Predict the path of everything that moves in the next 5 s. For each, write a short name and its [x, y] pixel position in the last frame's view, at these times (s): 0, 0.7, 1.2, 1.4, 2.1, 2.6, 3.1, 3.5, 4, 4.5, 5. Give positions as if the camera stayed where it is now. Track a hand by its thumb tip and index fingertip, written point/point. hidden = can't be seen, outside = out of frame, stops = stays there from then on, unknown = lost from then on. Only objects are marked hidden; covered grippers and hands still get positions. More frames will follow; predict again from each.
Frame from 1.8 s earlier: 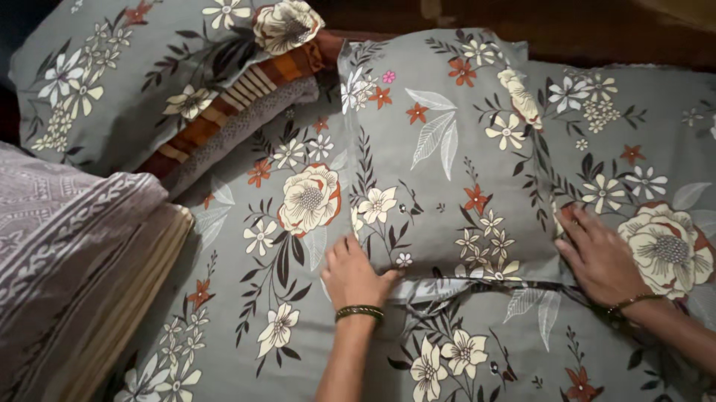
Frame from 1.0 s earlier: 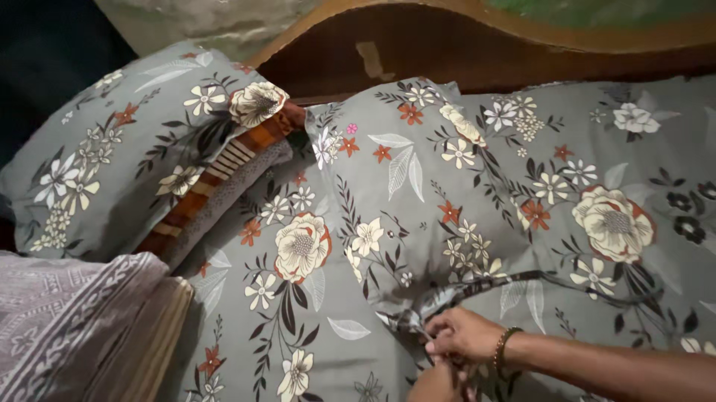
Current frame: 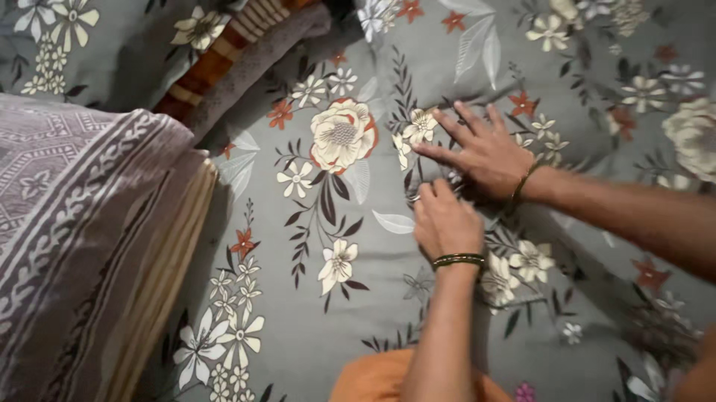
gray floral pillow with ties: [492, 95] [476, 73] [492, 66] [496, 67] [507, 65] [493, 78] [507, 68] [497, 75] [491, 79] [485, 89] [495, 98]
left hand: [461, 202]/[444, 192] [442, 193]/[435, 186] [439, 195]/[411, 201] [432, 189]/[409, 194] [455, 211]/[434, 203] [494, 206]/[506, 206] [497, 195]/[503, 205] [488, 228]/[486, 222] [482, 234]/[490, 245] [502, 218]/[507, 234] [502, 204]/[483, 222]
right hand: [464, 176]/[417, 149] [452, 200]/[434, 164] [446, 197]/[461, 196] [439, 192]/[465, 186] [511, 190]/[508, 208] [517, 264]/[514, 268] [536, 209]/[523, 202] [522, 205]/[515, 208] [503, 217]/[512, 207] [521, 221]/[516, 221] [511, 222]/[515, 213]

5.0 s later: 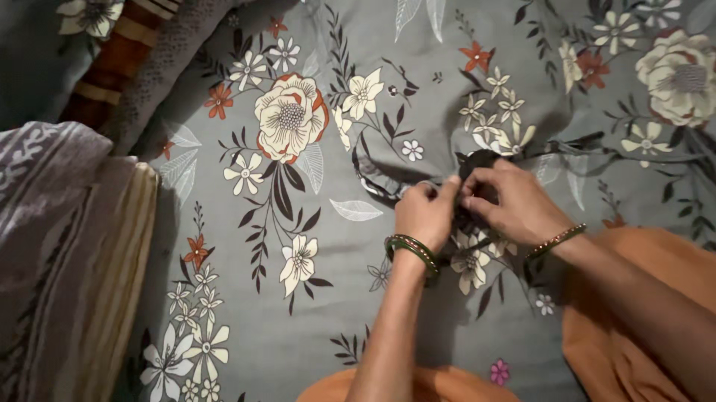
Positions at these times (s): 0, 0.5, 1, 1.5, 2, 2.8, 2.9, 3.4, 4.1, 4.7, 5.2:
gray floral pillow with ties: [439, 56] [421, 37] [420, 25] [422, 22] [432, 28] [412, 29] [416, 9] [423, 0] outside [422, 3] outside
left hand: [455, 183]/[438, 202] [452, 174]/[444, 193] [459, 171]/[454, 190] [455, 161]/[454, 179] [442, 156]/[449, 176] [447, 186]/[443, 195] [450, 180]/[445, 193] [463, 157]/[445, 185] [425, 135]/[421, 163] [407, 127]/[420, 146] [421, 129]/[430, 151]
right hand: [467, 201]/[471, 189] [517, 116]/[551, 65] [512, 51]/outside [464, 146]/[470, 133] [445, 140]/[451, 145] [454, 143]/[467, 148] [455, 141]/[466, 141] [452, 143]/[472, 149] [470, 116]/[483, 120] [452, 122]/[452, 143] [439, 132]/[442, 152]

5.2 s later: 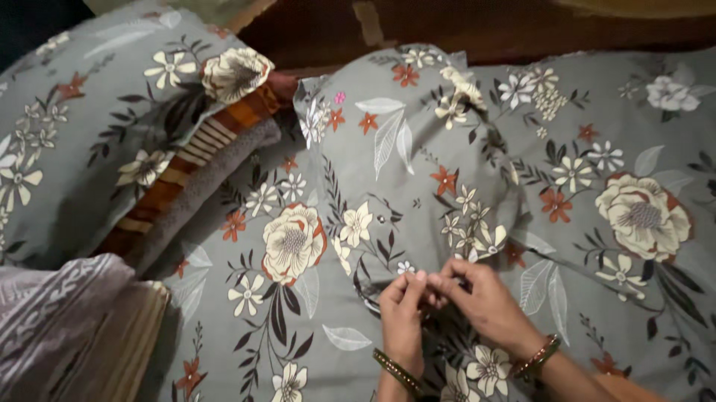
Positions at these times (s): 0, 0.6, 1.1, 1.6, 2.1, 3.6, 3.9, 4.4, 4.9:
gray floral pillow with ties: [412, 175] [411, 174] [403, 182] [397, 186] [399, 177] [407, 175] stops
left hand: [419, 274]/[428, 294] [403, 270]/[415, 285] [403, 270]/[413, 291] [407, 274]/[417, 287] [412, 281]/[417, 284] [423, 283]/[428, 276] [417, 285]/[425, 271] [416, 284]/[422, 276] [407, 285]/[410, 270]
right hand: [434, 279]/[439, 295] [444, 256]/[437, 279] [454, 246]/[446, 257] [444, 279]/[432, 285] [444, 281]/[427, 282] [461, 269]/[448, 275] [452, 280]/[439, 271] [454, 283]/[444, 275] [440, 300]/[439, 291]

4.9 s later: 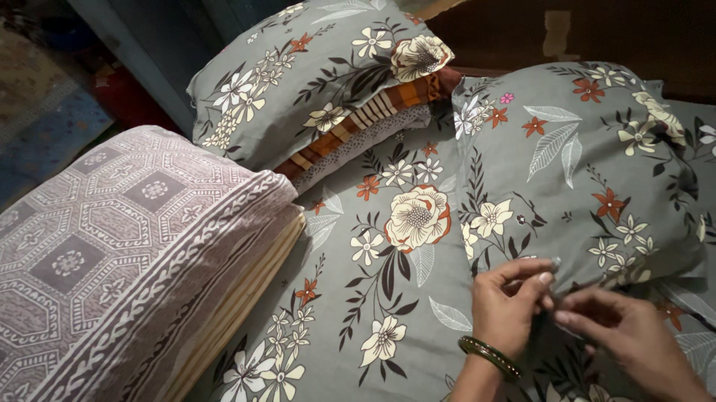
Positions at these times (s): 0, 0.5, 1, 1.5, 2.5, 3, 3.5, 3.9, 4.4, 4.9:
left hand: [546, 278]/[553, 267] [545, 272]/[550, 263] [552, 285]/[567, 274] [560, 303]/[576, 290] [548, 284]/[542, 297] [548, 280]/[541, 283] [588, 322]/[581, 306] [571, 305]/[553, 291] [565, 303]/[554, 294] [574, 333]/[568, 320]
right hand: [563, 314]/[562, 308] [603, 307]/[584, 305] [590, 296]/[575, 294] [582, 309]/[573, 291] [564, 314]/[561, 293] [560, 320]/[552, 310] [591, 304]/[562, 303] [593, 294]/[569, 298] [596, 299]/[583, 287] [623, 286]/[646, 287]

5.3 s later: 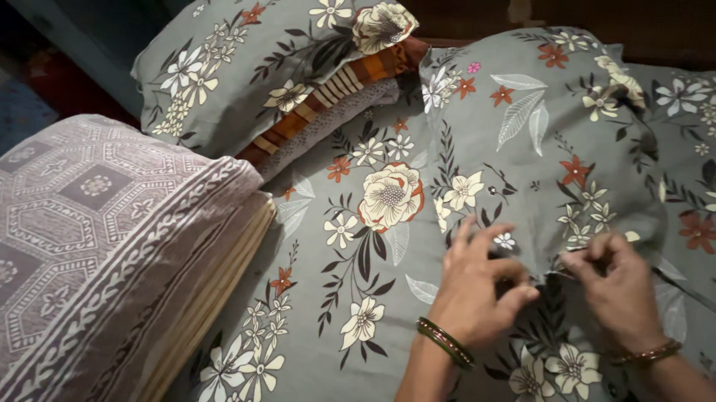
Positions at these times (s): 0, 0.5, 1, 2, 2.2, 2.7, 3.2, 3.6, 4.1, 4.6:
gray floral pillow with ties: [543, 153] [539, 156] [514, 155] [500, 166] [496, 165] [498, 166] [497, 159] [506, 161] [502, 165] [488, 151]
left hand: [532, 296]/[521, 283] [493, 252]/[438, 221] [394, 221]/[380, 204] [532, 286]/[524, 275] [533, 285]/[520, 287] [496, 285]/[491, 280] [514, 286]/[496, 285] [493, 256]/[493, 257] [486, 262]/[481, 264] [527, 261]/[516, 256]
right hand: [570, 257]/[593, 259] [540, 270]/[546, 265] [536, 275]/[539, 265] [531, 284]/[521, 271] [546, 282]/[531, 270] [535, 285]/[522, 263] [577, 299]/[565, 264] [583, 334]/[574, 294] [582, 309]/[592, 260] [553, 288]/[547, 282]

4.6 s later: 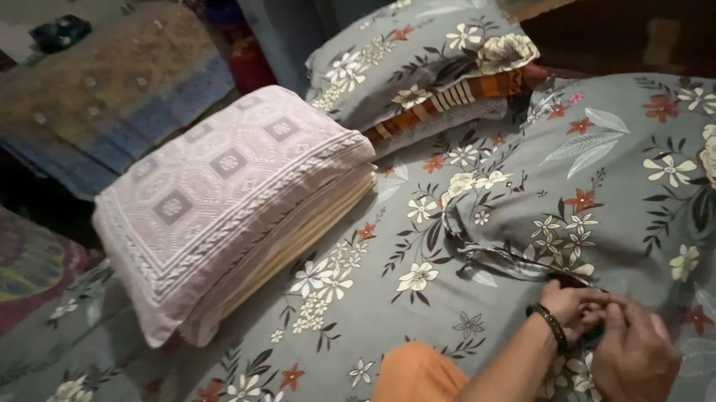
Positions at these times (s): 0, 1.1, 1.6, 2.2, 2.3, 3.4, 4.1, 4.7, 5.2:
gray floral pillow with ties: [587, 182] [589, 191] [592, 197] [597, 198] [597, 198] [594, 193] stops
left hand: [601, 295]/[592, 288] [593, 280]/[593, 285] [579, 292]/[569, 293] [586, 296]/[582, 300] [583, 294]/[583, 296] [598, 245]/[610, 256] [642, 312]/[648, 311] [637, 266]/[634, 270] [637, 289]/[638, 281]
right hand: [611, 308]/[608, 304] [581, 301]/[575, 292] [597, 305]/[590, 291] [590, 323]/[594, 292] [586, 325]/[592, 297] [665, 297]/[654, 290] [652, 289]/[653, 259] [647, 283]/[651, 272] [640, 291]/[657, 275]

